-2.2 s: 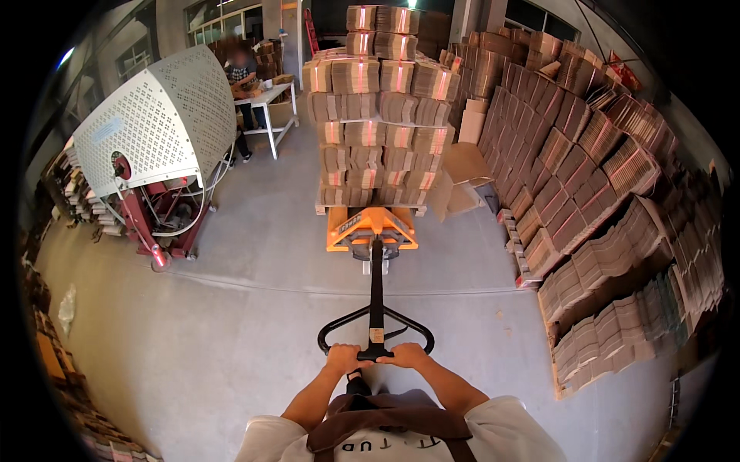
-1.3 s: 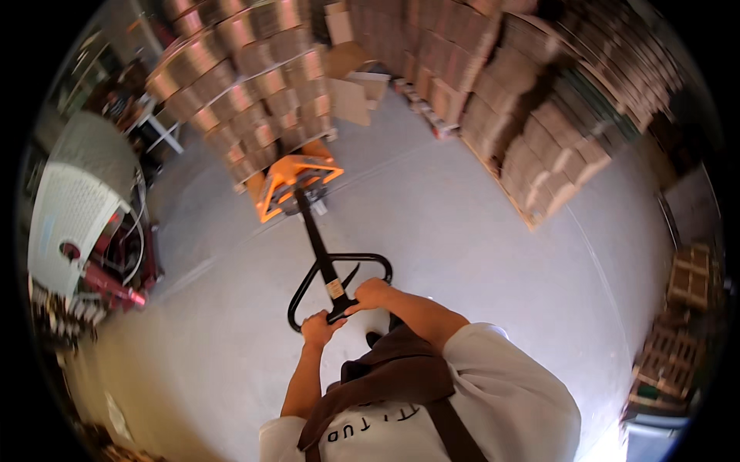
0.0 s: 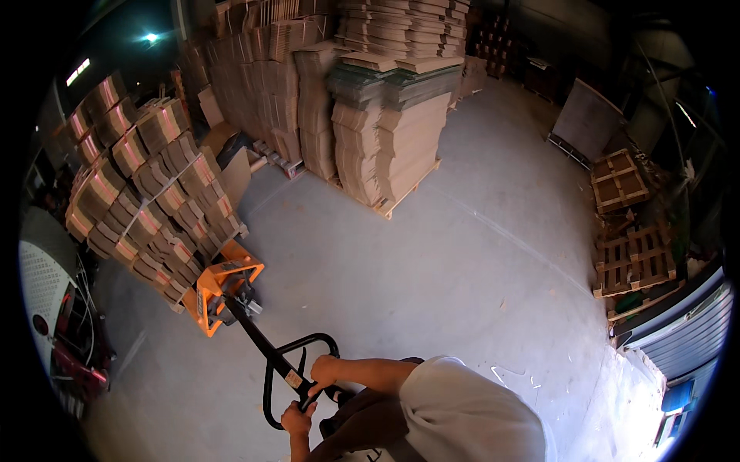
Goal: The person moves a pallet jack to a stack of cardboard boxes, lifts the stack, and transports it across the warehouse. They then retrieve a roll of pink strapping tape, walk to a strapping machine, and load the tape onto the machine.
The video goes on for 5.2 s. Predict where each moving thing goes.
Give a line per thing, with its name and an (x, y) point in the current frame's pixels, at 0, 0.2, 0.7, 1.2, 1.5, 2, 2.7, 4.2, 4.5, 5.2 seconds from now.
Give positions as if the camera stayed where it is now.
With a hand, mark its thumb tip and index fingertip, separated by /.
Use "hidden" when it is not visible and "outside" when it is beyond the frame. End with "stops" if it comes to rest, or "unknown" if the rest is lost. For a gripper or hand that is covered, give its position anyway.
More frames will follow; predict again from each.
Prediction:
orange pallet jack: (224, 291) (264, 310) (329, 354) (383, 379) (405, 384) (489, 375) (623, 383) (636, 330) (572, 306) (621, 330)
pallet of pink-strapped cardboard bundles: (150, 202) (174, 217) (206, 245) (260, 284) (305, 301) (409, 309) (462, 314) (439, 288) (411, 253) (452, 291)
left hand: (325, 409)/(309, 414) (361, 417)/(343, 424) (442, 431)/(422, 442) (497, 434)/(476, 445) (516, 420)/(500, 428) (558, 414)/(549, 413) (609, 413)/(614, 414) unknown
right hand: (320, 399)/(334, 383) (360, 410)/(370, 392) (444, 425)/(445, 405) (496, 425)/(498, 407) (512, 407)/(513, 393) (558, 393)/(554, 381) (638, 331)/(630, 329) (674, 301)/(656, 293) (672, 324)/(655, 315) (665, 338)/(645, 339)

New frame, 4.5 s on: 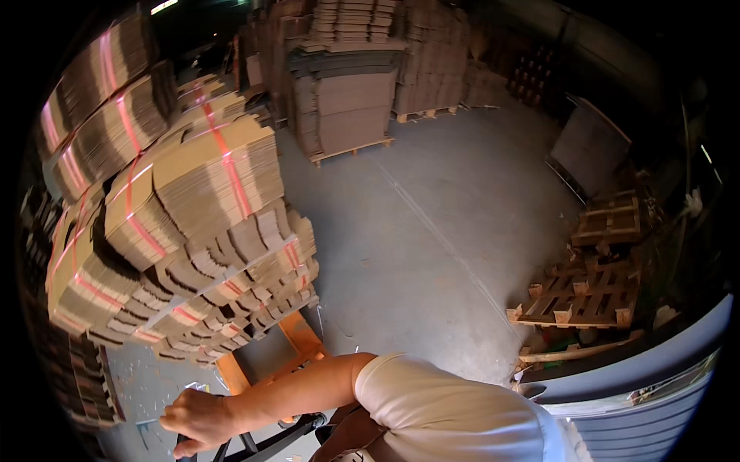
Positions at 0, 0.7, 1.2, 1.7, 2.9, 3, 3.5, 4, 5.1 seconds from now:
orange pallet jack: (283, 370) (263, 431) outside (159, 450) (87, 333) (87, 321) (84, 279) (92, 244) (139, 184)
pallet of pink-strapped cardboard bundles: (185, 231) (186, 315) (143, 411) (111, 369) (70, 248) (73, 238) (76, 213) (89, 194) (135, 151)
left hand: outside outside outside outside (78, 322)/(73, 321) (79, 309)/(74, 308) (83, 267)/(79, 264) (94, 242)/(90, 238) (128, 176)/(127, 171)
right hand: (186, 452)/(186, 426) (185, 448)/(181, 423) (149, 408)/(150, 388) (105, 378)/(109, 367) (78, 270)/(83, 269) (80, 261)/(84, 261) (88, 228)/(94, 228) (96, 210)/(105, 211) (104, 194)/(111, 201)

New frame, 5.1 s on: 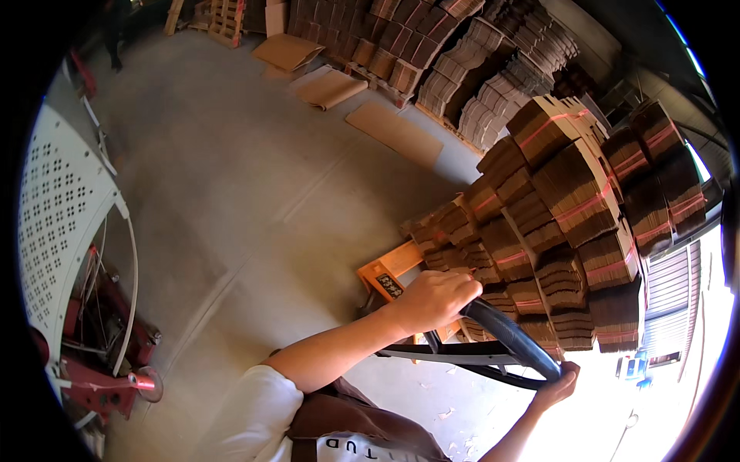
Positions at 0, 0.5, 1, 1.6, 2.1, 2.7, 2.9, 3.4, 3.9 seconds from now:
orange pallet jack: (405, 295) (420, 249) (426, 235) (437, 252) (443, 257) (455, 262) (463, 273) (448, 280) (462, 278)
pallet of pink-strapped cardboard bundles: (543, 231) (546, 197) (554, 192) (576, 195) (575, 195) (591, 195) (592, 199) (584, 204) (596, 204)
left hand: (468, 303)/(471, 294) (515, 262)/(515, 249) (531, 256)/(537, 239) (537, 250)/(543, 231) (541, 256)/(549, 238) (552, 265)/(559, 249) (548, 267)/(558, 251) (559, 271)/(562, 255) (561, 278)/(565, 260)
right hand: (576, 373)/(561, 368) (571, 382)/(559, 383) (573, 388)/(558, 392) (574, 369)/(561, 372) (578, 376)/(564, 379) (583, 377)/(570, 380) (583, 376)/(570, 380) (588, 378)/(575, 382) (592, 382)/(581, 384)

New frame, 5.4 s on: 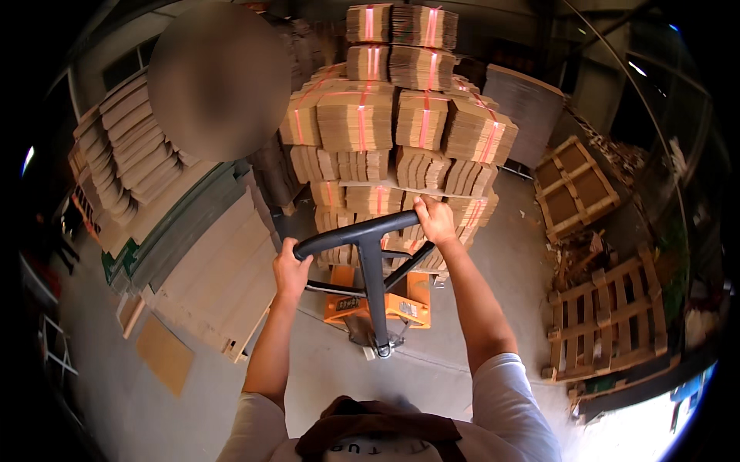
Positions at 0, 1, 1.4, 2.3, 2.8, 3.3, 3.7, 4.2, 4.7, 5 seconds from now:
orange pallet jack: (376, 310) (354, 239) (339, 234) (331, 236) (338, 229) (350, 219) (366, 197) (400, 177) (421, 170) (443, 161)
pallet of pink-strapped cardboard bundles: (391, 150) (376, 126) (366, 130) (350, 140) (356, 142) (370, 142) (385, 139) (414, 126) (430, 118) (446, 115)
left hand: (310, 255)/(298, 245) (321, 188)/(313, 182) (321, 186)/(314, 181) (344, 186)/(338, 179) (350, 177)/(346, 173) (372, 174)/(372, 164) (384, 163)/(383, 158) (416, 148)/(412, 144) (438, 140)/(435, 136) (449, 132)/(447, 128)
right hand: (416, 199)/(421, 208) (403, 164)/(407, 173) (399, 165)/(404, 173) (392, 177)/(403, 189) (398, 180)/(407, 190) (397, 180)/(406, 189) (406, 166)/(411, 175) (444, 149)/(448, 158) (468, 141)/(472, 149) (485, 132)/(489, 139)

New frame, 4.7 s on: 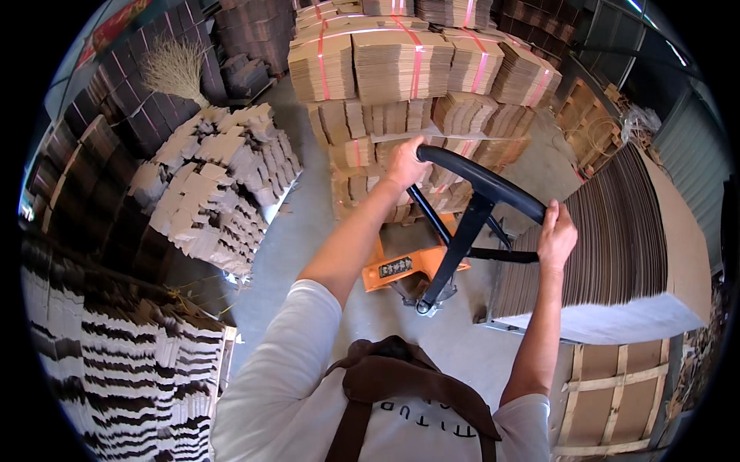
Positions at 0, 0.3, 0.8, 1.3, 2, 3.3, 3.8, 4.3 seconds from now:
orange pallet jack: (414, 266) (458, 223) (458, 172) (474, 146) (495, 114) (523, 78) (506, 89) (495, 91)
pallet of pink-strapped cardboard bundles: (416, 104) (448, 92) (430, 67) (429, 63) (441, 49) (496, 39) (475, 40) (464, 41)
left hand: (435, 160)/(426, 150) (447, 129)/(442, 119) (482, 100)/(477, 93) (499, 84)/(493, 80) (502, 70)/(498, 66) (475, 49)/(476, 51) (483, 61)/(487, 63) (529, 84)/(528, 84)
right hand: (554, 201)/(551, 214) (559, 154)/(558, 166) (565, 125)/(565, 134) (568, 105)/(568, 113) (559, 82)/(559, 90) (535, 63)/(533, 62) (531, 60)/(526, 58) (513, 48)/(511, 54)

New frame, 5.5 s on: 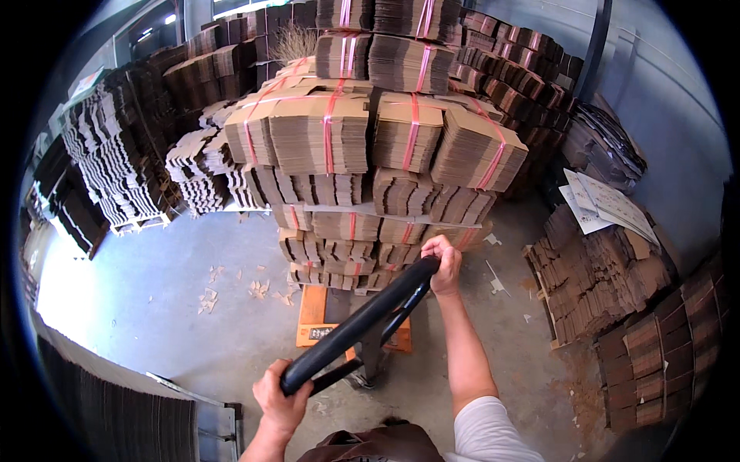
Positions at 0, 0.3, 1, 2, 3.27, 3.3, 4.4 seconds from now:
orange pallet jack: (356, 333) (371, 328) (332, 320) (325, 326) (339, 288) (343, 285) (372, 238)
pallet of pink-strapped cardboard bundles: (370, 167) (393, 176) (355, 188) (351, 208) (344, 188) (347, 185) (380, 157)
left hand: (305, 378)/(289, 366) (281, 353)/(269, 343) (262, 289)/(254, 283) (279, 250)/(277, 244) (342, 222)/(337, 215) (343, 221)/(338, 215) (353, 191)/(348, 186)
right hand: (449, 243)/(426, 250) (418, 249)/(403, 252) (387, 275)/(381, 277) (358, 302)/(359, 304) (410, 277)/(408, 276) (411, 275)/(409, 274) (418, 184)/(414, 213)

